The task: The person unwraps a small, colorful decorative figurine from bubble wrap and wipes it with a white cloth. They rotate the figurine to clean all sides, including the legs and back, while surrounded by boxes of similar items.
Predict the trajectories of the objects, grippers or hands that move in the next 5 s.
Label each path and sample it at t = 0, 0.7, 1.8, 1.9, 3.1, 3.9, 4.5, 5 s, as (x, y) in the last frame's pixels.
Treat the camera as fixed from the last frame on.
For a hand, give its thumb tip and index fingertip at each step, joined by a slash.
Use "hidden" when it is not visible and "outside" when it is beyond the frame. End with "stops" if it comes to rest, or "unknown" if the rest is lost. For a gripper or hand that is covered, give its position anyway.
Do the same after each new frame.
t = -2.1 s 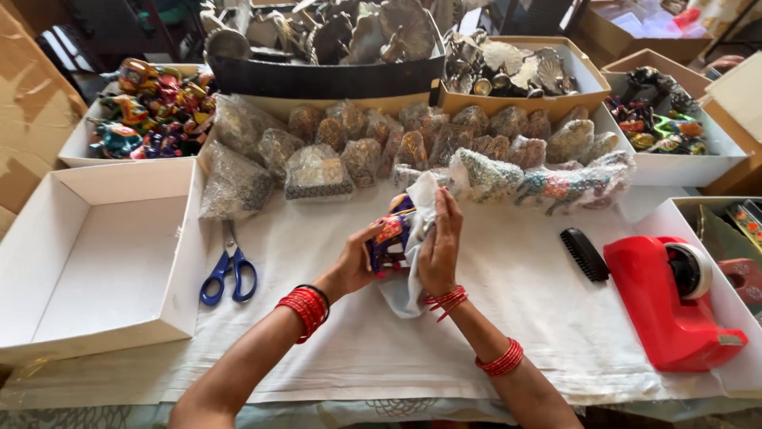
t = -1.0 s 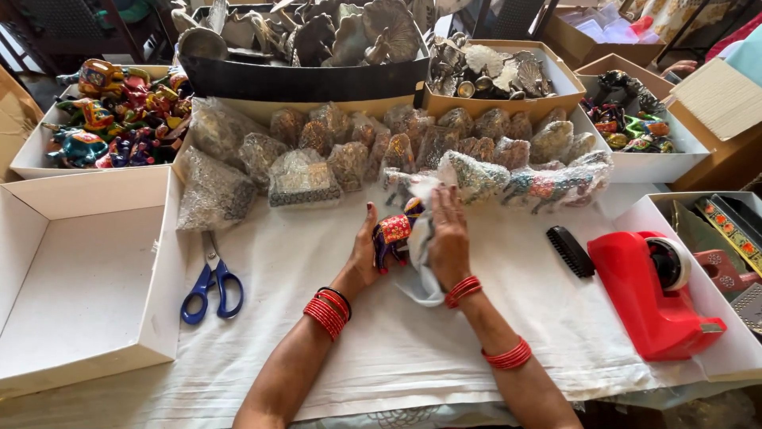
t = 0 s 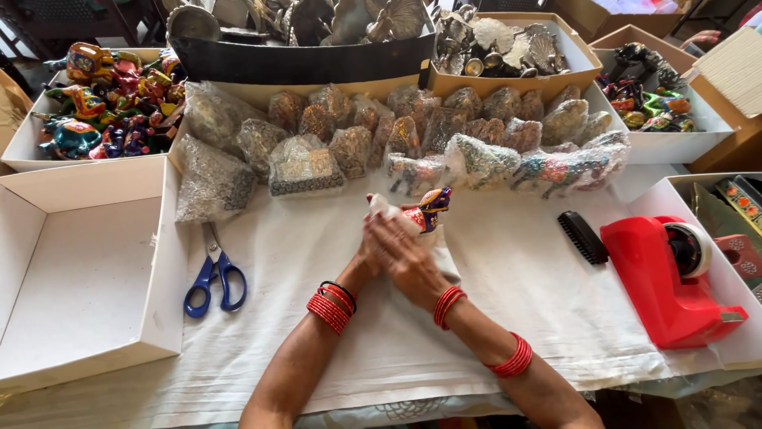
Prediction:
purple painted elephant figurine: (419, 216) (393, 235) (413, 208) (412, 204) (395, 223) (405, 226) (400, 226) (413, 210)
white cloth: (411, 232) (416, 239) (421, 231) (414, 223) (413, 214) (415, 226) (409, 228) (409, 234)
right hand: (387, 250)/(368, 229) (420, 220)/(410, 192) (383, 255)/(365, 225) (389, 244)/(376, 211) (413, 234)/(409, 195) (393, 234)/(386, 222) (404, 236)/(394, 228) (386, 256)/(368, 248)

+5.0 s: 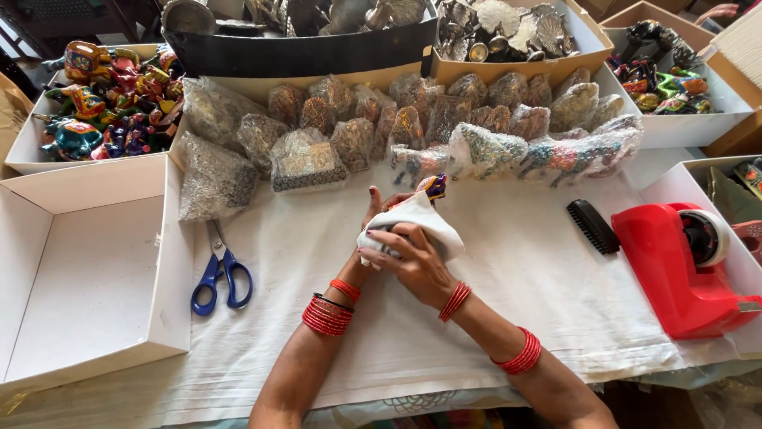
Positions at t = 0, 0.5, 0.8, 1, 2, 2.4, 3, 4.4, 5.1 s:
purple painted elephant figurine: (417, 199) (409, 222) (407, 213) (408, 212) (416, 207) (401, 217) (398, 220) (412, 205) (404, 218)
white cloth: (412, 224) (419, 195) (439, 196) (421, 208) (398, 221) (399, 205) (408, 199) (386, 221) (430, 187)
right hand: (390, 247)/(371, 239) (438, 208)/(423, 187) (455, 200)/(443, 182) (403, 229)/(384, 222) (423, 226)/(408, 212) (397, 237)/(392, 206) (421, 209)/(415, 188) (394, 237)/(384, 216) (448, 197)/(440, 173)

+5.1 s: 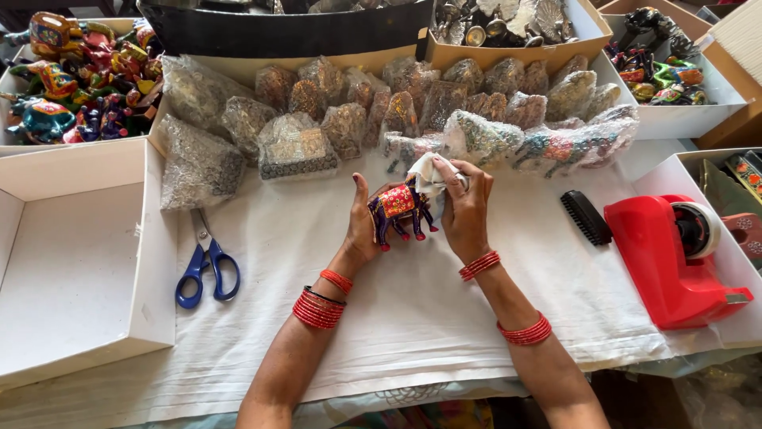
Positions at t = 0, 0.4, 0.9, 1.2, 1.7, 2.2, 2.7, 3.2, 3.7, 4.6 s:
white cloth: (427, 175) (379, 219) (370, 225) (412, 186) (435, 172) (427, 173) (414, 182) (377, 214) (370, 227) (426, 172)
right hand: (445, 185)/(438, 160) (386, 232)/(367, 218) (384, 234)/(364, 219) (427, 193)/(421, 176) (449, 184)/(445, 162) (441, 182)/(432, 160) (425, 189)/(419, 170) (389, 223)/(374, 208) (380, 240)/(359, 226) (440, 184)/(431, 162)

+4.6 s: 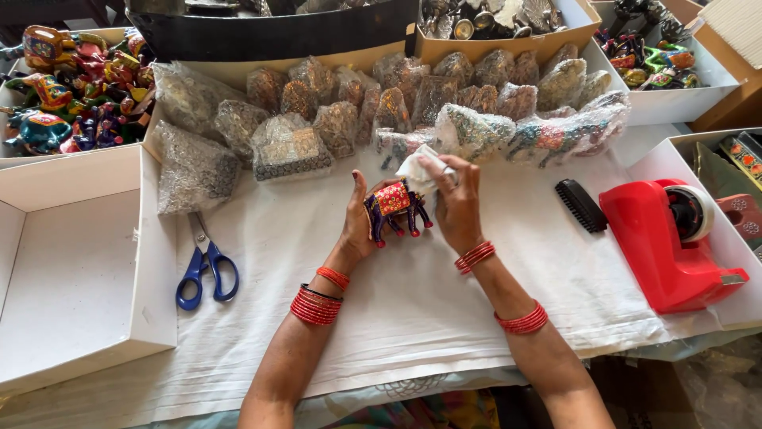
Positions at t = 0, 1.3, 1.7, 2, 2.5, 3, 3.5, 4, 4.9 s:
white cloth: (420, 168) (387, 200) (423, 172) (365, 228) (372, 219) (392, 195) (418, 178) (421, 173) (370, 217)
left hand: (353, 169)/(408, 180) (353, 174)/(402, 180) (353, 171)/(407, 181) (347, 171)/(404, 179) (345, 173)/(395, 185) (349, 174)/(402, 181) (351, 172)/(407, 181) (348, 172)/(404, 184) (343, 171)/(391, 183)
right hand: (435, 179)/(425, 158) (400, 208)/(386, 192) (439, 182)/(426, 160) (375, 240)/(352, 228) (384, 230)/(364, 217) (407, 204)/(392, 187) (433, 186)/(422, 165) (437, 184)/(424, 160) (383, 227)/(358, 213)

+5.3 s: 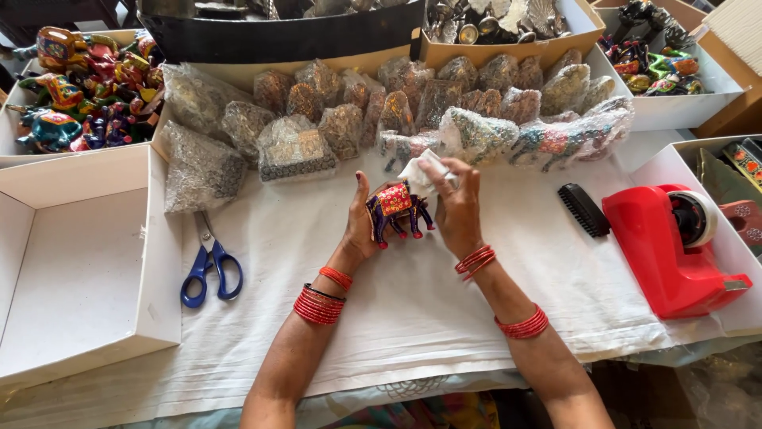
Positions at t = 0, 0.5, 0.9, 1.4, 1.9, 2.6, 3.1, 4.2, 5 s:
white cloth: (421, 173) (423, 174) (385, 207) (367, 224) (385, 206) (377, 217) (381, 213) (389, 207) (441, 198)
left hand: (356, 171)/(409, 183) (357, 171)/(410, 180) (351, 174)/(397, 187) (344, 177)/(403, 182) (355, 172)/(404, 184) (350, 175)/(401, 185) (353, 174)/(402, 188) (354, 173)/(406, 181) (398, 190)/(407, 186)
right hand: (438, 183)/(425, 161) (437, 184)/(427, 163) (393, 215)/(376, 200) (375, 238)/(354, 225) (394, 222)/(377, 202) (387, 231)/(361, 216) (385, 225)/(365, 211) (396, 224)/(380, 201) (441, 185)/(436, 169)

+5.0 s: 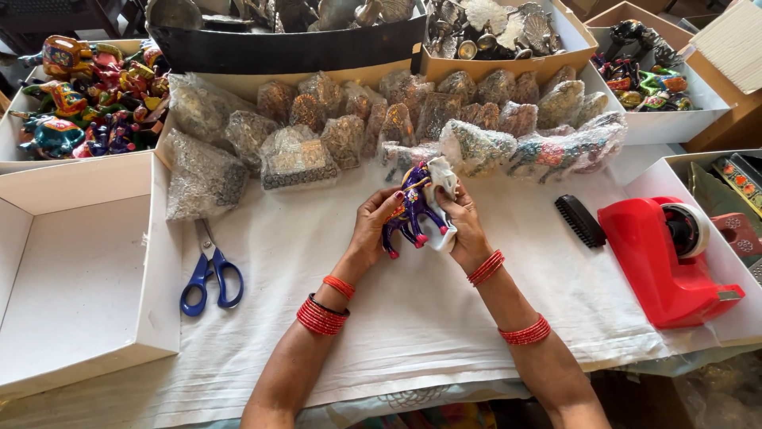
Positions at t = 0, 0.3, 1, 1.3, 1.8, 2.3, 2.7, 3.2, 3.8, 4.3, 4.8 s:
purple painted elephant figurine: (410, 206) (407, 203) (381, 211) (399, 228) (401, 228) (379, 222) (391, 228) (376, 220) (382, 219) (388, 228) (352, 206)
white cloth: (441, 203) (434, 204) (389, 203) (412, 182) (417, 182) (389, 199) (413, 207) (396, 208) (410, 212) (367, 227) (359, 225)
left hand: (399, 195)/(407, 191) (387, 189)/(404, 190) (352, 185)/(396, 183) (393, 208)/(415, 201) (390, 200)/(415, 206) (372, 192)/(395, 195) (368, 213)/(404, 195) (376, 191)/(397, 196) (380, 190)/(406, 190) (377, 201)/(397, 201) (320, 197)/(358, 177)
right hand: (440, 190)/(436, 174) (437, 192)/(437, 172) (403, 227)/(392, 193) (424, 197)/(427, 165) (434, 201)/(432, 169) (399, 222)/(392, 186) (423, 201)/(421, 174) (408, 210)/(399, 189) (422, 200)/(414, 183) (381, 236)/(362, 221) (377, 236)/(360, 223)

